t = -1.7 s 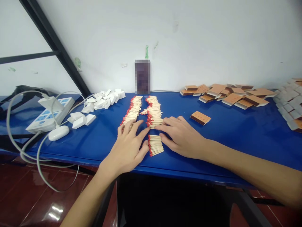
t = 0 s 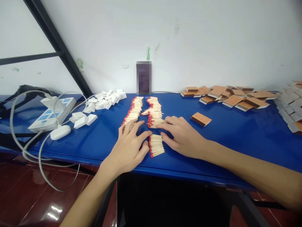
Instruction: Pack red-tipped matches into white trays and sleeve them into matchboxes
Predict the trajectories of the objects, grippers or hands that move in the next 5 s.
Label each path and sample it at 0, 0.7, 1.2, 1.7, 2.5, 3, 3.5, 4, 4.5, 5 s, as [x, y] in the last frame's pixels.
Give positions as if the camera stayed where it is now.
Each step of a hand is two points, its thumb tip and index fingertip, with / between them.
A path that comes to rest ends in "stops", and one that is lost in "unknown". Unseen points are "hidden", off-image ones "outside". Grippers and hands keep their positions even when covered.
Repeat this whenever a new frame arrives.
right hand: [162, 132]/[156, 130] [162, 133]/[158, 133] [162, 133]/[155, 129] [163, 133]/[155, 128] [162, 133]/[156, 130] [162, 135]/[157, 135] [162, 133]/[157, 132] [162, 132]/[157, 132] [163, 133]/[161, 135] [162, 133]/[159, 134]

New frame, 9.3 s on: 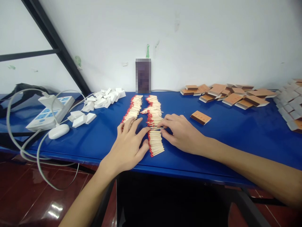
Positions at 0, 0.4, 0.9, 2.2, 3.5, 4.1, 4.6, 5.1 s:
bunch of red-tipped matches: [156, 143] [156, 143] [156, 143] [156, 149] [156, 148] stops
left hand: [146, 139]/[150, 130] [147, 139]/[150, 130] [148, 132]/[148, 131] [158, 167]/[156, 137] [153, 160]/[153, 139] [152, 156]/[153, 138] [153, 152]/[154, 145] [154, 149]/[151, 148]
right hand: [162, 129]/[160, 131] [162, 127]/[160, 131] [160, 126]/[158, 130] [165, 136]/[164, 139] [162, 134]/[161, 137] [157, 157]/[158, 149] [160, 150]/[160, 154] [158, 147]/[157, 151]

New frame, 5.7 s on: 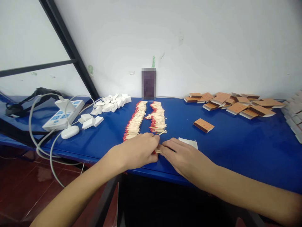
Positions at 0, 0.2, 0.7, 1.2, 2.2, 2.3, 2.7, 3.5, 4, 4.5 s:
bunch of red-tipped matches: [158, 151] [159, 151] [160, 152] [159, 152] [160, 152] [160, 153] [160, 152] [190, 138] [190, 142] [185, 144]
left hand: [155, 154]/[154, 153] [155, 154]/[154, 153] [155, 154]/[155, 153] [152, 152]/[154, 154] [154, 154]/[153, 155] [153, 154]/[152, 155] [153, 154]/[151, 156] [182, 146]/[180, 142] [185, 149]/[181, 146] [179, 149]/[183, 146]
right hand: [168, 152]/[160, 152] [170, 153]/[161, 156] [169, 154]/[163, 158] [168, 152]/[163, 157] [165, 153]/[162, 158] [165, 153]/[162, 158] [164, 152]/[162, 157] [193, 138]/[189, 146] [193, 143]/[188, 148] [186, 144]/[182, 147]

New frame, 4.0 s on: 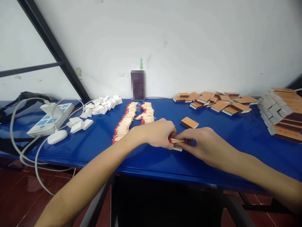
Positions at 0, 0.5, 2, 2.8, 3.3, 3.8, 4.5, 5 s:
bunch of red-tipped matches: [176, 141] [172, 143] [166, 139] [167, 139] [163, 140] stops
white matchbox tray: [176, 147] [176, 147] [165, 142] [167, 142] [163, 142] stops
single red-tipped match: hidden hidden [173, 173] [179, 157] [162, 134] hidden hidden hidden
single red-tipped match: hidden hidden [167, 151] [166, 149] [164, 150] [152, 155] [165, 139] [157, 132]
left hand: [172, 147]/[168, 145] [166, 148]/[170, 145] [162, 141]/[163, 140] [171, 152]/[160, 148] [161, 150]/[158, 156] [148, 158]/[149, 162] [158, 143]/[158, 144] [157, 132]/[159, 135]
right hand: [178, 141]/[175, 146] [173, 143]/[169, 146] [177, 171]/[174, 166] [182, 156]/[186, 161] [167, 134]/[167, 138] [166, 139]/[167, 144] [172, 139]/[169, 141] [171, 141]/[176, 146]

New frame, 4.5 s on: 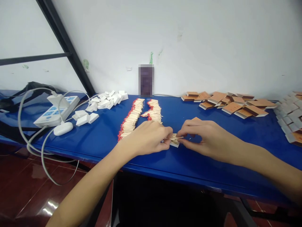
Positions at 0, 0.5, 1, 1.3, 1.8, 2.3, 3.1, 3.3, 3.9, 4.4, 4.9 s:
bunch of red-tipped matches: [174, 139] [174, 139] [174, 139] [174, 139] [173, 142] [169, 150] [168, 151] [168, 150] [168, 151] stops
white matchbox tray: [173, 143] [173, 143] [173, 143] [173, 143] [172, 144] [168, 151] [168, 152] [168, 151] [168, 153] stops
single red-tipped match: [174, 138] [166, 130] [171, 131] [174, 132] hidden hidden hidden hidden hidden hidden hidden
left hand: [165, 141]/[165, 143] [165, 131]/[167, 133] [167, 132]/[172, 136] [168, 132]/[173, 133] [169, 148]/[171, 135] [167, 158]/[161, 149] [165, 158]/[166, 150] [166, 157]/[167, 150] [166, 158]/[167, 151] [167, 158]/[167, 150] [166, 158]/[170, 150]
right hand: [181, 138]/[177, 140] [179, 141]/[184, 146] [183, 135]/[188, 137] [180, 131]/[178, 135] [178, 137]/[176, 136] [173, 156]/[166, 148] [175, 153]/[167, 152] [175, 152]/[169, 152] [174, 150]/[169, 153] [174, 152]/[169, 155] [178, 151]/[170, 151]

